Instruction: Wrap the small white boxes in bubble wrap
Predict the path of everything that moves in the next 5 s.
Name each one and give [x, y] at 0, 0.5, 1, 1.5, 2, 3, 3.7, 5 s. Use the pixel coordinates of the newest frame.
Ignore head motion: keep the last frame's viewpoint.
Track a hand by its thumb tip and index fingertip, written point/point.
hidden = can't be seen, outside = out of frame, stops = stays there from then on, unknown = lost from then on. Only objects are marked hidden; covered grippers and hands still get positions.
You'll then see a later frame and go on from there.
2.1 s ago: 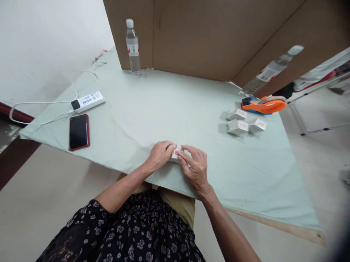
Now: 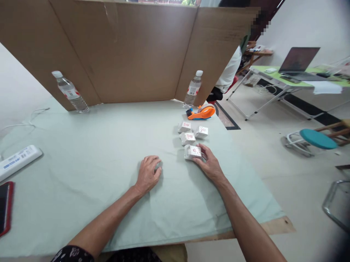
small white box with red logo in bubble wrap: [202, 132] [202, 132] [202, 132] [216, 132] [155, 181] [107, 210] [109, 208] [118, 204]
left hand: [158, 167]/[162, 161] [157, 167]/[161, 161] [157, 167]/[162, 162] [158, 166]/[162, 161] [141, 209]/[142, 186] [93, 216]/[111, 206] [102, 221]/[108, 203] [115, 218]/[120, 196]
right hand: [193, 157]/[197, 144] [193, 158]/[197, 144] [202, 137]/[206, 123] [212, 137]/[216, 127] [153, 191]/[160, 172] [124, 213]/[123, 197] [122, 206]/[119, 193] [121, 197]/[121, 201]

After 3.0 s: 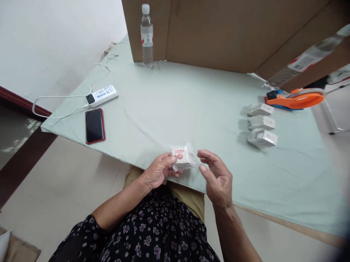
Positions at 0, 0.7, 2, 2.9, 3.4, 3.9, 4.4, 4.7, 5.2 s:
small white box with red logo in bubble wrap: [182, 157] [183, 156] [189, 157] [187, 164] [189, 165] [186, 160] [184, 155] [185, 153] [186, 150]
left hand: [178, 156]/[182, 156] [182, 163]/[181, 153] [188, 166]/[187, 153] [181, 165]/[187, 158] [185, 167]/[188, 158] [178, 152]/[184, 157] [177, 148]/[185, 153] [179, 148]/[184, 150] [178, 148]/[186, 150]
right hand: [200, 165]/[200, 153] [201, 159]/[199, 149] [198, 153]/[196, 155] [202, 157]/[196, 155] [200, 156]/[197, 161] [200, 158]/[195, 156] [209, 150]/[206, 152] [198, 161]/[197, 151] [198, 154]/[197, 157]

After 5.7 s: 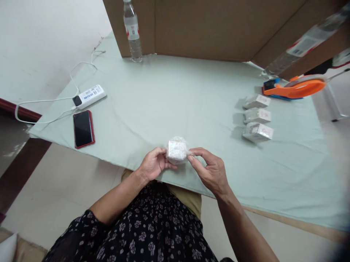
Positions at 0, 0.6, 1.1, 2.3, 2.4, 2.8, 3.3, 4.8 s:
small white box with red logo in bubble wrap: [177, 151] [177, 153] [175, 151] [178, 160] [179, 160] [181, 161] [183, 162] [179, 155]
left hand: [167, 150]/[175, 149] [175, 152]/[180, 149] [174, 151]/[172, 145] [177, 149]/[172, 154] [177, 149]/[173, 154] [182, 150]/[172, 155] [184, 149]/[177, 156] [181, 159]/[175, 154]
right hand: [190, 156]/[188, 156] [192, 156]/[191, 157] [184, 160]/[182, 152] [188, 152]/[182, 153] [188, 153]/[182, 154] [192, 159]/[183, 157] [192, 156]/[187, 158] [189, 152]/[187, 154]

